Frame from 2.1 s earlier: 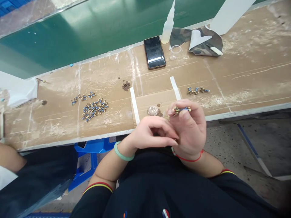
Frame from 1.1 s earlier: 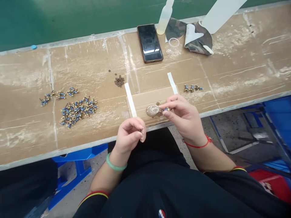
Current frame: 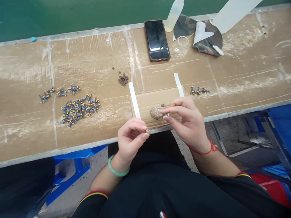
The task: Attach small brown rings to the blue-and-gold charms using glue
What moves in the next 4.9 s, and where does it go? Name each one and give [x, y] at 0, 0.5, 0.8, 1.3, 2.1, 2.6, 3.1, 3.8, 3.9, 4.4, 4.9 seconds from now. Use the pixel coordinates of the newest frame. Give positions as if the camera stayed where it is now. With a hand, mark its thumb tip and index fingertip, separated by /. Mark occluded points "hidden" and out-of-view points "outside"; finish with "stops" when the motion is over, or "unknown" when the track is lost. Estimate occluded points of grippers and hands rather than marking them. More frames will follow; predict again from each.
blue-and-gold charm: [165, 114] [175, 118] [171, 128] [168, 134] [173, 127] [175, 126] [177, 127] [186, 100] [190, 95] [195, 96] [202, 97]
blue-and-gold charm: hidden hidden hidden hidden hidden hidden hidden hidden hidden [75, 122] [96, 130]
small brown ring: [147, 131] [160, 133] [169, 136] [173, 140] hidden hidden hidden hidden hidden hidden hidden
left hand: [149, 135]/[147, 132] [162, 136]/[159, 132] [172, 141]/[167, 138] [174, 145]/[171, 141] [177, 147]/[187, 133] [177, 151]/[176, 121] [179, 154]/[188, 130] [134, 131]/[138, 118] [81, 123]/[84, 119] [73, 128]/[73, 126] [103, 129]/[100, 130]
right hand: [162, 115]/[158, 114] [180, 124]/[172, 122] [183, 137]/[171, 131] [184, 146]/[186, 141] [200, 140]/[204, 135] [206, 137]/[214, 132] [209, 139]/[210, 134] [188, 104]/[188, 95] [194, 102]/[195, 92] unknown

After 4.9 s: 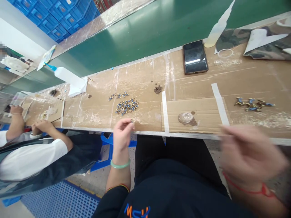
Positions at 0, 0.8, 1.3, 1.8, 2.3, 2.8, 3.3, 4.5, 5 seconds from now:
blue-and-gold charm: [132, 122] [174, 142] [200, 143] [218, 132] [257, 116] [272, 123] [239, 127] [198, 118] [191, 118]
small brown ring: hidden hidden hidden hidden [221, 126] hidden hidden [171, 134] [172, 132]
left hand: [137, 122]/[134, 123] [179, 146]/[174, 148] [178, 116]/[172, 124] [149, 81]/[151, 82] [217, 119]/[207, 125] [271, 159]/[226, 151] [236, 163]/[223, 168] [176, 138]/[171, 136] [179, 138]/[173, 134]
right hand: [194, 136]/[181, 127] [173, 141]/[161, 140] [196, 141]/[194, 140] [212, 131]/[211, 131] [251, 115]/[249, 112] [263, 120]/[264, 117] [231, 127]/[227, 124] [193, 118]/[191, 118] [189, 117]/[185, 117]

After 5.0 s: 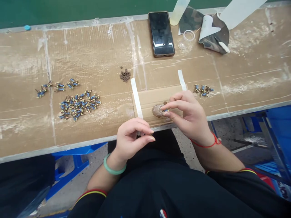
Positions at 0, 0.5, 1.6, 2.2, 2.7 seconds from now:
small brown ring: [152, 134] [151, 132] [185, 141] [188, 141] hidden
left hand: [161, 143]/[153, 137] [158, 137]/[152, 134] [194, 145]/[186, 142] [197, 146]/[186, 144] [195, 147]/[187, 146]
right hand: [163, 111]/[160, 111] [166, 111]/[163, 112] [201, 142]/[189, 136] [204, 144]/[193, 139] [206, 149]/[197, 145]

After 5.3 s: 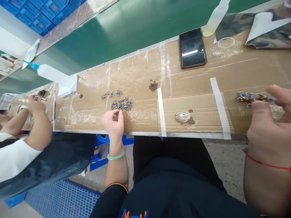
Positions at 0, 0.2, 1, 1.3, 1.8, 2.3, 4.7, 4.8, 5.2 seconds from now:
blue-and-gold charm: hidden hidden [177, 141] [189, 147] [218, 132] [220, 128] hidden [224, 156] [230, 138]
left hand: [120, 111]/[121, 113] [123, 109]/[124, 112] [175, 138]/[169, 137] [189, 146]/[172, 135] [149, 93]/[151, 94] [146, 86]/[149, 89] [231, 201]/[212, 194] [234, 204]/[207, 197] [181, 146]/[178, 147]

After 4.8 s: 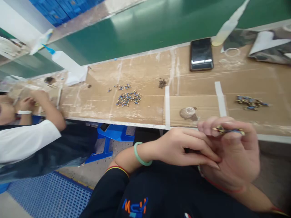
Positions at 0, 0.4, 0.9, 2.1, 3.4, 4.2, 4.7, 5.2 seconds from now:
blue-and-gold charm: [229, 131] [234, 122] [227, 114] [195, 115] [192, 126] [195, 129] [210, 133] [229, 135]
small brown ring: hidden [184, 131] [173, 121] [174, 122] [184, 123] hidden hidden hidden
left hand: [234, 172]/[209, 173] [190, 129]/[183, 136] [175, 117]/[172, 129] [176, 114]/[172, 131] [185, 116]/[180, 132] [186, 121]/[193, 134] [192, 129]/[213, 135] [201, 138]/[238, 125]
right hand: [226, 134]/[215, 130] [232, 123]/[225, 117] [222, 110]/[220, 108] [192, 113]/[189, 112] [192, 122]/[186, 119] [189, 127]/[186, 123] [203, 132]/[200, 125] [220, 134]/[229, 124]

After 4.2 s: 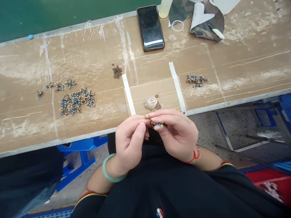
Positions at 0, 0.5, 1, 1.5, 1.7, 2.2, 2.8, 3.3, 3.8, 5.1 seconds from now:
blue-and-gold charm: [158, 124] [172, 127] [187, 127] [199, 110] [198, 87] stops
left hand: [147, 120]/[157, 132] [155, 130]/[174, 131] [165, 136]/[195, 122] [165, 130]/[182, 102] [139, 120]/[145, 106] [147, 122]/[156, 119] [144, 122]/[151, 120] [151, 135]/[147, 137] [115, 137]/[124, 139] [94, 148]/[106, 140]
right hand: [152, 124]/[148, 123] [166, 129]/[160, 124] [181, 128]/[187, 121] [198, 108]/[194, 99] [197, 87]/[196, 81] [182, 111]/[184, 115] [183, 110]/[185, 116] [146, 135]/[148, 140] [121, 136]/[120, 142] [96, 142]/[102, 142]

